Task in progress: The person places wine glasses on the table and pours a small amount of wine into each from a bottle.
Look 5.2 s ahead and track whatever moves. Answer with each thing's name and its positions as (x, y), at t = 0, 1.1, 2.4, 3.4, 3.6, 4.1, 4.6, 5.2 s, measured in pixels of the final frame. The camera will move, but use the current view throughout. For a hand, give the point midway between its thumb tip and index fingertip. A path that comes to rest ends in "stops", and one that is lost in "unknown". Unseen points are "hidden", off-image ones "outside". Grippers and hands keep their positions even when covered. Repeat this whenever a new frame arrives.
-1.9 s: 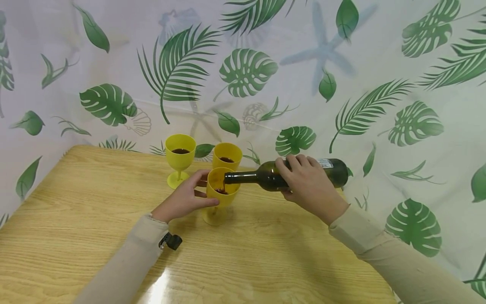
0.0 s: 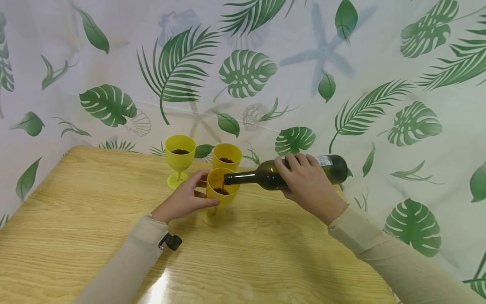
right hand: (284, 175) (283, 174) (282, 172) (282, 170) (282, 170) (281, 169) stops

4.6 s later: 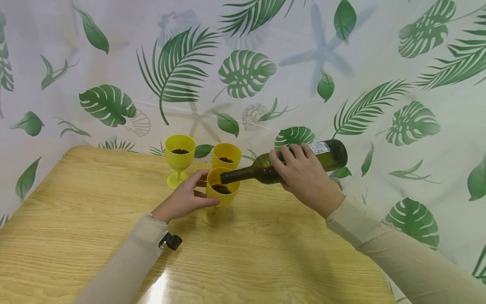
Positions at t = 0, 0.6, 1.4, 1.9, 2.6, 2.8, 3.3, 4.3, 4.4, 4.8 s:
right hand: (281, 166) (280, 166) (280, 163) (279, 159) (279, 155) (278, 155) (278, 155) (277, 154) (277, 155) (277, 167)

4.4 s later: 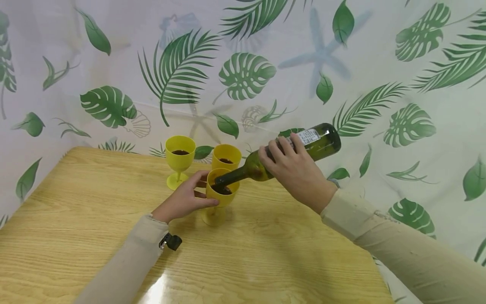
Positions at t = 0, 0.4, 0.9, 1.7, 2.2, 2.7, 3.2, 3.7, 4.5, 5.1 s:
dark green wine bottle: (277, 160) (279, 166) (275, 176) (291, 176) (304, 181) (310, 186) (314, 188) stops
yellow plastic wine glass: (221, 193) (220, 194) (221, 194) (220, 194) (220, 193) (220, 193) (220, 193) (220, 192) (233, 197) (266, 189)
left hand: (228, 185) (228, 185) (228, 185) (227, 185) (227, 185) (227, 185) (227, 185) (226, 185) (241, 186) (273, 180)
right hand: (276, 156) (277, 168) (275, 175) (292, 174) (306, 176) (311, 180) (315, 183) stops

